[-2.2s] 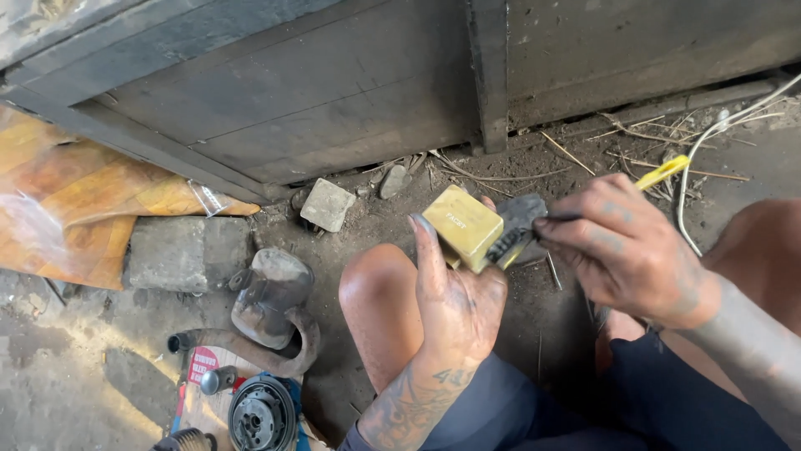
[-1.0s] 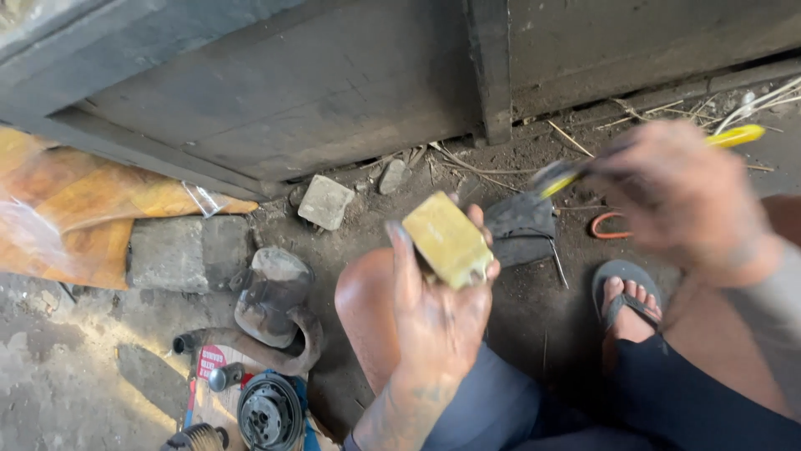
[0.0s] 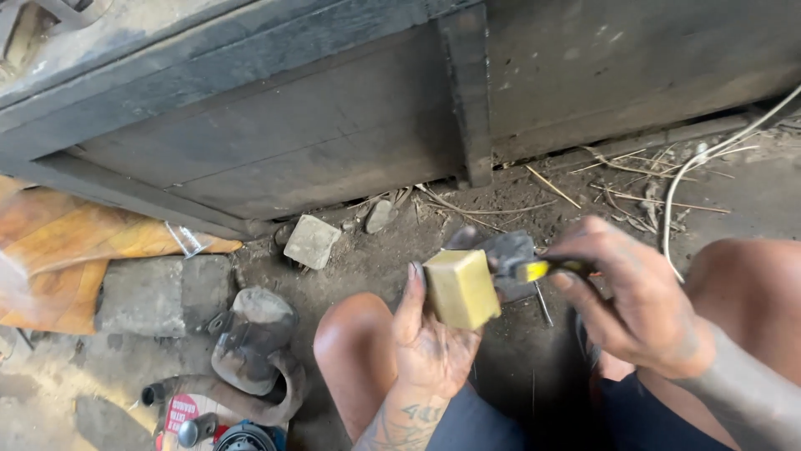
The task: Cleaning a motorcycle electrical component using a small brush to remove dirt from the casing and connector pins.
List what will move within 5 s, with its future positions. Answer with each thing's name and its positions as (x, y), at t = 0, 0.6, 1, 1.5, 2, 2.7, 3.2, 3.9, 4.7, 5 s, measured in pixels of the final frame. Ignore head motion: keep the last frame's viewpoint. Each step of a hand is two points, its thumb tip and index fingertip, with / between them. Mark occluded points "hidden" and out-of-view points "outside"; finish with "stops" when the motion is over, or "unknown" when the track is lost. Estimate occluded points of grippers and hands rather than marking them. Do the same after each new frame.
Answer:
beige plastic electrical module: (462, 288) (479, 294) (484, 291) (482, 289) (474, 285) (468, 268) (474, 253) (476, 254) (450, 264) (439, 274)
small yellow and black brush: (571, 266) (572, 288) (561, 309) (560, 313) (568, 273) (544, 263) (527, 254) (539, 229) (524, 256) (521, 261)
left hand: (411, 267)/(465, 234) (446, 255)/(489, 255) (450, 254)/(496, 254) (448, 247)/(488, 251) (442, 243)/(480, 256) (437, 235)/(468, 250) (448, 220)/(470, 229) (452, 224)/(475, 230) (438, 241)/(443, 229) (427, 255)/(430, 241)
right hand: (556, 279)/(553, 258) (533, 304)/(529, 291) (525, 330)/(510, 315) (511, 323)/(508, 324) (525, 280)/(525, 273) (505, 266)/(510, 278) (495, 281)/(493, 277) (501, 252)/(504, 246) (494, 282)/(491, 273) (493, 285)/(487, 275)

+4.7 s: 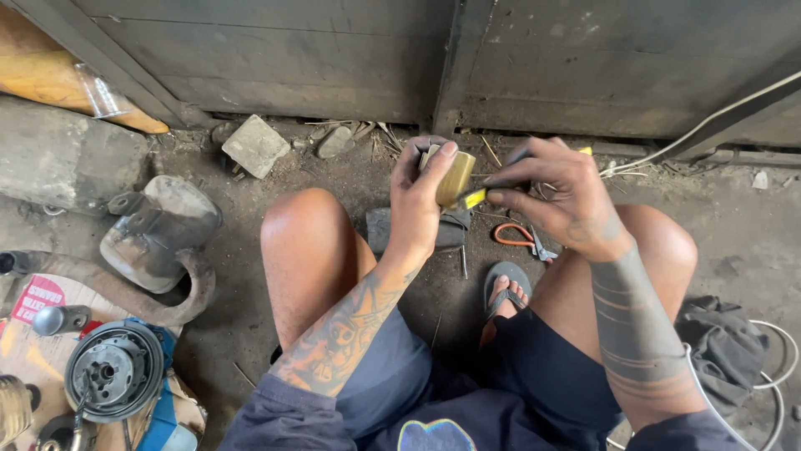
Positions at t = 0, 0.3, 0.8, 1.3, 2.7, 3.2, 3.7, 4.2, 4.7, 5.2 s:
beige plastic electrical module: (451, 175) (442, 180) (437, 183) (425, 179) (427, 239) (441, 237) (445, 250) (449, 254) (458, 279) (446, 279)
small yellow and black brush: (523, 177) (522, 178) (529, 175) (557, 148) (526, 224) (548, 184) (549, 185) (595, 144) (587, 149) (557, 205)
left hand: (453, 145)/(450, 145) (441, 154)/(438, 150) (417, 151)/(435, 149) (407, 146)/(424, 147) (454, 257)/(429, 167) (479, 264)/(457, 175) (477, 293)/(468, 192) (481, 288)/(459, 216) (490, 323)/(455, 261) (481, 331)/(438, 248)
right hand: (489, 198)/(490, 188) (489, 198)/(488, 186) (487, 186)/(489, 177) (512, 157)/(516, 146) (496, 235)/(492, 225) (524, 198)/(524, 179) (516, 235)/(508, 223) (559, 158)/(564, 139) (549, 167)/(552, 146) (556, 226)/(530, 207)

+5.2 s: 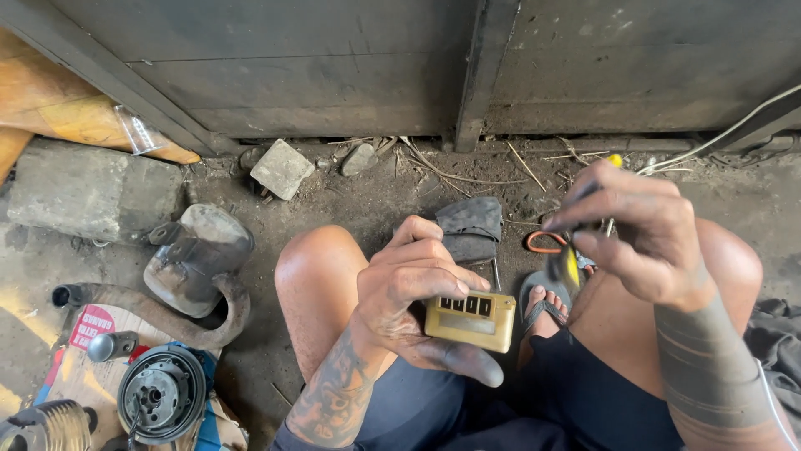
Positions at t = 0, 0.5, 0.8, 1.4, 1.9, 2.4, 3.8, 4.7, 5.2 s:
beige plastic electrical module: (469, 319) (469, 331) (476, 340) (481, 348) (484, 350) (486, 332) (503, 253) (490, 260) (489, 258)
small yellow and black brush: (586, 229) (545, 311) (549, 325) (551, 337) (555, 337) (562, 334) (612, 251) (583, 246) (656, 191)
left hand: (508, 373)/(459, 288) (488, 392)/(467, 288) (489, 393)/(479, 290) (488, 395)/(483, 296) (484, 404)/(485, 300) (450, 267)/(485, 271) (469, 225)/(533, 247) (465, 231)/(510, 226) (460, 243)/(519, 230)
right hand: (585, 252)/(556, 231) (524, 339)/(526, 319) (530, 356)/(528, 336) (533, 368)/(531, 358) (538, 370)/(545, 343) (529, 378)/(531, 339) (621, 241)/(569, 228) (526, 312)/(529, 277) (591, 220)/(607, 192)

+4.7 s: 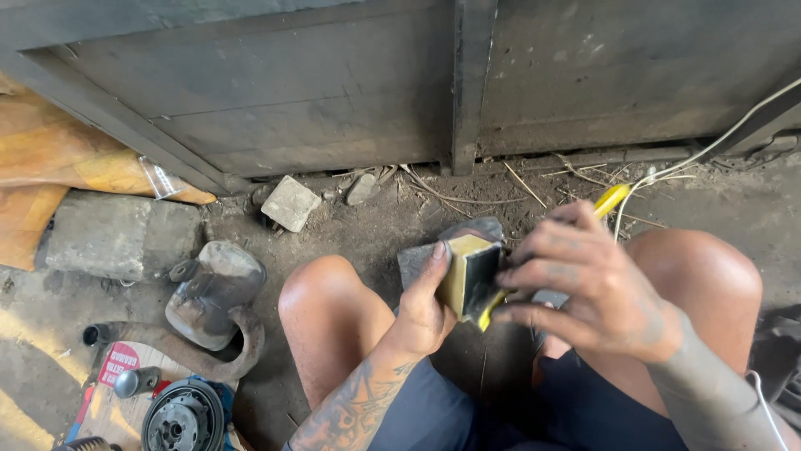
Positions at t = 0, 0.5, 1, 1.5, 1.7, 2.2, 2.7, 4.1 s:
beige plastic electrical module: (468, 276) (458, 275) (476, 295) (468, 291) (462, 289) (465, 293) (458, 284) (468, 262)
small yellow and black brush: (548, 257) (612, 199) (563, 254) (565, 224) (555, 225) (541, 246) (540, 257) (537, 245)
left hand: (441, 250)/(485, 243) (425, 263)/(487, 246) (438, 296)/(496, 263) (451, 271)/(481, 262) (446, 263)/(479, 261) (439, 255)/(478, 254) (426, 241)/(480, 253) (446, 229)/(488, 241)
right hand: (501, 325)/(501, 291) (556, 231)/(567, 204) (519, 311)/(523, 285) (514, 279)/(527, 248) (504, 281)/(513, 251) (512, 297)/(510, 277) (521, 315)/(516, 285) (492, 308)/(495, 281)

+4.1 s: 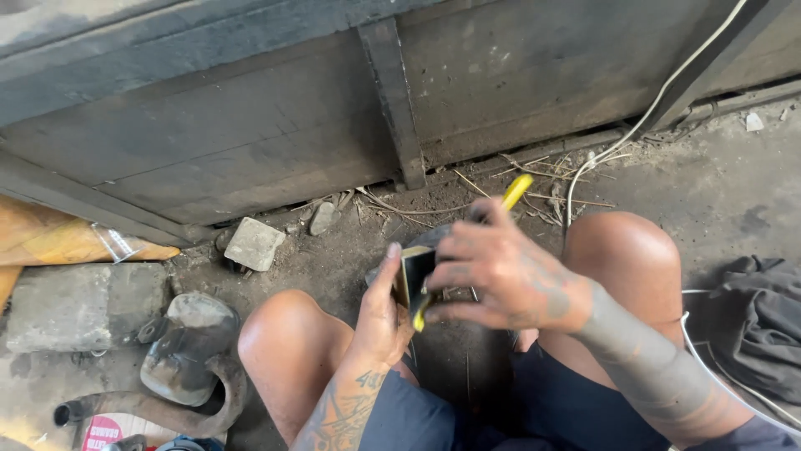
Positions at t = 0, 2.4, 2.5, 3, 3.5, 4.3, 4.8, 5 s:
beige plastic electrical module: (414, 277) (377, 157) (378, 159) (382, 178) (366, 188) (341, 172) (360, 162) (350, 165)
small yellow and black brush: (468, 253) outside outside (465, 131) (449, 128) (438, 154) (439, 151) (447, 148)
left hand: (389, 250)/(432, 254) (317, 97)/(372, 89) (318, 107)/(374, 102) (345, 141)/(385, 129) (323, 149)/(370, 143) (290, 140)/(333, 124) (305, 130)/(360, 120) (298, 131)/(356, 123)
right hand: (435, 319)/(435, 293) outside (431, 37)/outside (436, 165)/(425, 152) (419, 166)/(406, 151) (418, 180)/(401, 165) (421, 178)/(400, 158) (422, 178)/(409, 157)

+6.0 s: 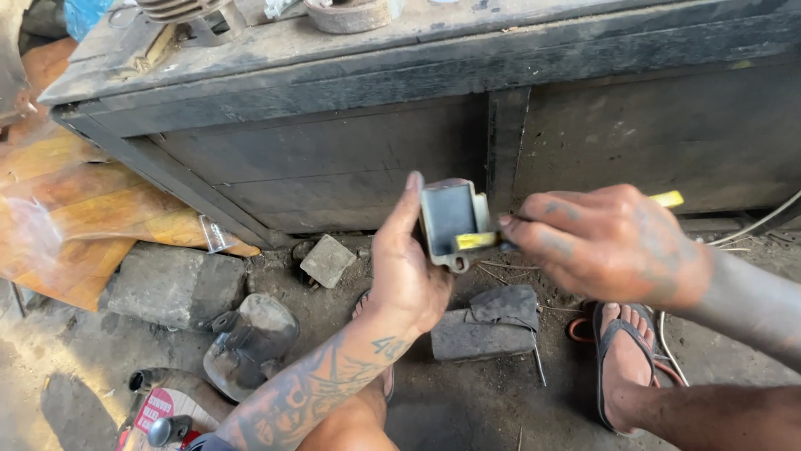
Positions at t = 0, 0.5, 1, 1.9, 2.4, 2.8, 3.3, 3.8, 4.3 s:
beige plastic electrical module: (452, 223) (458, 227) (364, 251) (406, 234) (400, 222) (397, 218) (398, 223) (443, 268) (450, 299)
small yellow and black brush: (567, 222) (566, 233) (620, 166) (521, 237) (499, 244) (496, 238) (490, 257) (627, 122) (606, 188)
left hand: (405, 182)/(459, 187) (409, 186)/(461, 186) (308, 251)/(351, 182) (360, 245)/(394, 185) (361, 232)/(380, 183) (357, 228)/(378, 184) (355, 224)/(378, 185) (394, 232)/(444, 215) (397, 242)/(474, 245)
right hand: (542, 240)/(513, 223) (541, 248)/(512, 226) (574, 183)/(572, 158) (495, 258)/(491, 223) (470, 255)/(472, 237) (469, 253)/(469, 234) (465, 261)/(466, 245) (575, 141)/(588, 102) (575, 221)/(573, 173)

